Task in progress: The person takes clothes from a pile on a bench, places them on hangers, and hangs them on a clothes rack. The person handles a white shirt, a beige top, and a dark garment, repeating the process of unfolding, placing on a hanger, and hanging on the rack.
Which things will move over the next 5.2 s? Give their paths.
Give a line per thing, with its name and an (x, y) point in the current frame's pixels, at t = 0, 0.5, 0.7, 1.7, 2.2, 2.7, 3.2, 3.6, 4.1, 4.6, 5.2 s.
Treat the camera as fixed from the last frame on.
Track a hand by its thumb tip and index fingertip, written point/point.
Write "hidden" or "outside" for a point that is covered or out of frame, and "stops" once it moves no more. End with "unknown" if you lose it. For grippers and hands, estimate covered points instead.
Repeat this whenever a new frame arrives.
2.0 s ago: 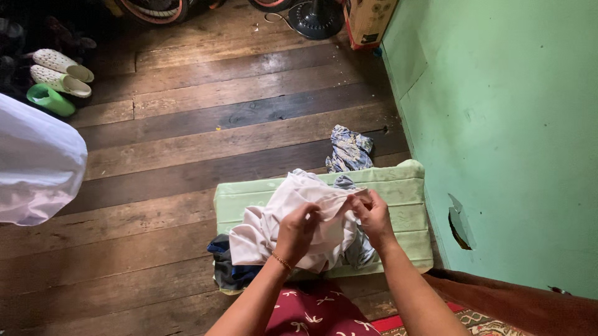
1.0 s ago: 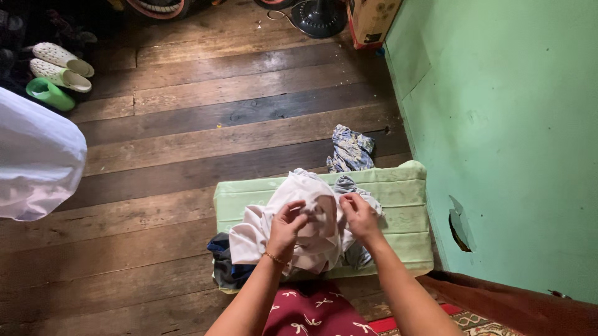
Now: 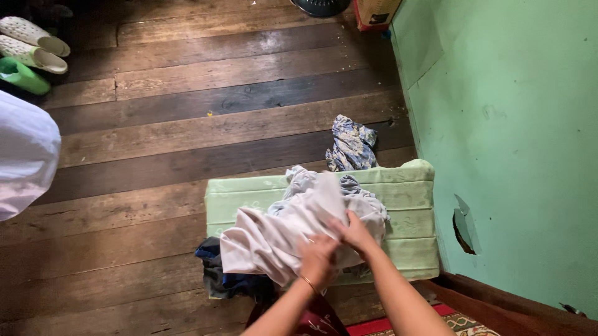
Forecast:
pale beige elastic-waist garment: (292, 231) (302, 244) (305, 249) (300, 223) (311, 228) (308, 228) (307, 265) stops
left hand: (331, 253)/(335, 244) (289, 228)/(293, 203) (286, 217)/(289, 196) (318, 236)/(320, 222) (269, 190)/(272, 183) (297, 257)/(301, 242) (308, 260)/(307, 248) (317, 260)/(316, 249) (396, 274)/(397, 254) unknown
right hand: (335, 222)/(341, 214) (346, 240)/(334, 231) (346, 239)/(330, 226) (333, 238)/(327, 226) (382, 211)/(373, 205) (361, 237)/(356, 230) (350, 241)/(349, 236) (350, 246)/(350, 241) (433, 270)/(434, 259) unknown

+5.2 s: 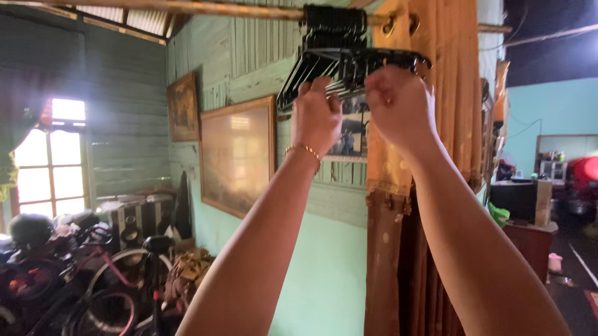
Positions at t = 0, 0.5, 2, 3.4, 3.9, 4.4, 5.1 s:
black plastic hanger: hidden hidden (313, 71) outside outside outside outside
left hand: (332, 97)/(327, 79) (325, 63)/(321, 41) (308, 91)/(299, 84) outside outside outside outside
right hand: (374, 91)/(368, 86) (341, 25)/(347, 31) (341, 73)/(352, 83) outside outside outside outside

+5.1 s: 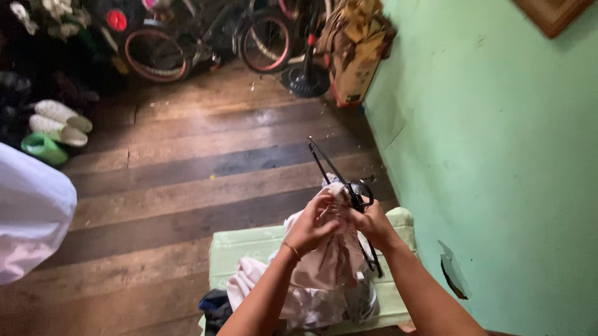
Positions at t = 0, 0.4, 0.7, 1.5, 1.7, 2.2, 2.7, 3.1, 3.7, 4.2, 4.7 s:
pale beige elastic-waist garment: (318, 254) (320, 259) (321, 265) (313, 288) (308, 275) (309, 280) (303, 276) (288, 245) (278, 239) (272, 241) (255, 274)
black plastic hanger: (350, 201) (358, 179) (371, 195) (351, 232) (367, 242) (362, 249) (354, 245) (376, 248) (353, 250) (327, 204) (271, 240)
left hand: (336, 220)/(329, 198) (336, 205)/(333, 185) (299, 206)/(299, 196) (310, 225)/(312, 214) (282, 212)/(285, 204) (281, 215)/(283, 204) (293, 240)/(277, 230) (320, 288)/(297, 263) (329, 279)/(322, 259) (303, 314)/(291, 295) (270, 316)/(278, 313)
right hand: (345, 209)/(337, 203) (353, 197)/(353, 194) (373, 212)/(372, 205) (354, 244)/(353, 232) (381, 244)/(372, 235) (373, 256)/(368, 244) (368, 246)/(357, 241) (408, 245)/(388, 239) (376, 243)/(354, 229) (334, 188)/(328, 181) (269, 218)/(266, 206)

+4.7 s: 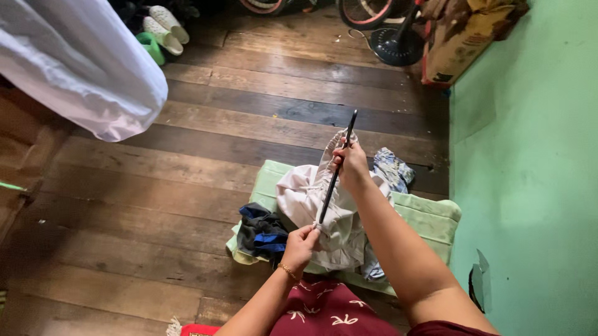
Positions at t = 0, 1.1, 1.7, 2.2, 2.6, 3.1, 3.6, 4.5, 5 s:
pale beige elastic-waist garment: (316, 194) (317, 195) (315, 190) (320, 187) (308, 187) (294, 145) (249, 98) (213, 132) (186, 144)
black plastic hanger: (337, 171) (340, 177) (333, 178) (312, 137) (295, 107) (287, 57) outside (196, 4) outside
left hand: (318, 231)/(325, 232) (317, 221)/(315, 217) (333, 212)/(332, 200) (324, 167)/(317, 155) (312, 137)/(306, 127) (306, 90)/(298, 76) outside (219, 53)/(218, 32) (167, 42)/(165, 21)
right hand: (342, 151)/(342, 140) (344, 156)/(345, 151) (335, 171)/(328, 160) (314, 188)/(320, 170) (308, 152)/(310, 138) (293, 106)/(299, 103) (232, 4)/outside (208, 79)/(209, 59) (152, 68)/(150, 48)

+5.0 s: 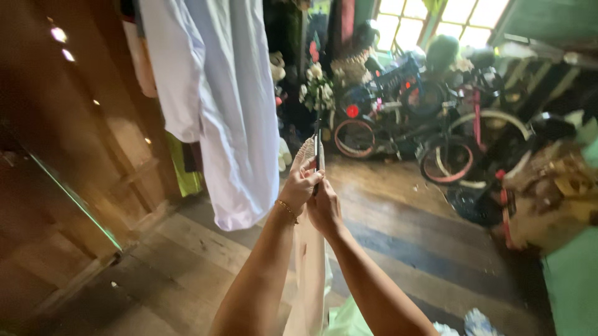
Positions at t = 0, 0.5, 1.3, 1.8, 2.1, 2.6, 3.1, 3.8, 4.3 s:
pale beige elastic-waist garment: (310, 247) (304, 187) (151, 63) outside outside outside outside outside outside
black plastic hanger: (318, 145) (312, 38) outside outside outside outside outside outside outside
left hand: (322, 173)/(322, 159) (312, 80)/(302, 53) outside outside outside outside outside outside outside
right hand: (310, 188)/(313, 175) (289, 112)/(296, 92) outside outside outside outside outside outside outside

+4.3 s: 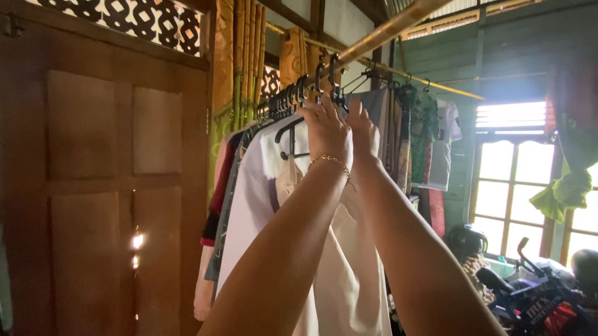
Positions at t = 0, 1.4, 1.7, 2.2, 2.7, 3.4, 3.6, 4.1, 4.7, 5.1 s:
pale beige elastic-waist garment: (341, 257) (283, 308) outside outside outside outside outside outside hidden hidden
black plastic hanger: (322, 117) (313, 129) (313, 129) hidden hidden hidden hidden hidden hidden hidden
left hand: (339, 134)/(331, 106) (335, 173)/(330, 151) (349, 221)/(342, 192) outside/(375, 303) outside unknown
right hand: (337, 121)/(350, 108) (342, 173)/(350, 153) (357, 214)/(370, 194) (395, 329)/(405, 311) outside unknown

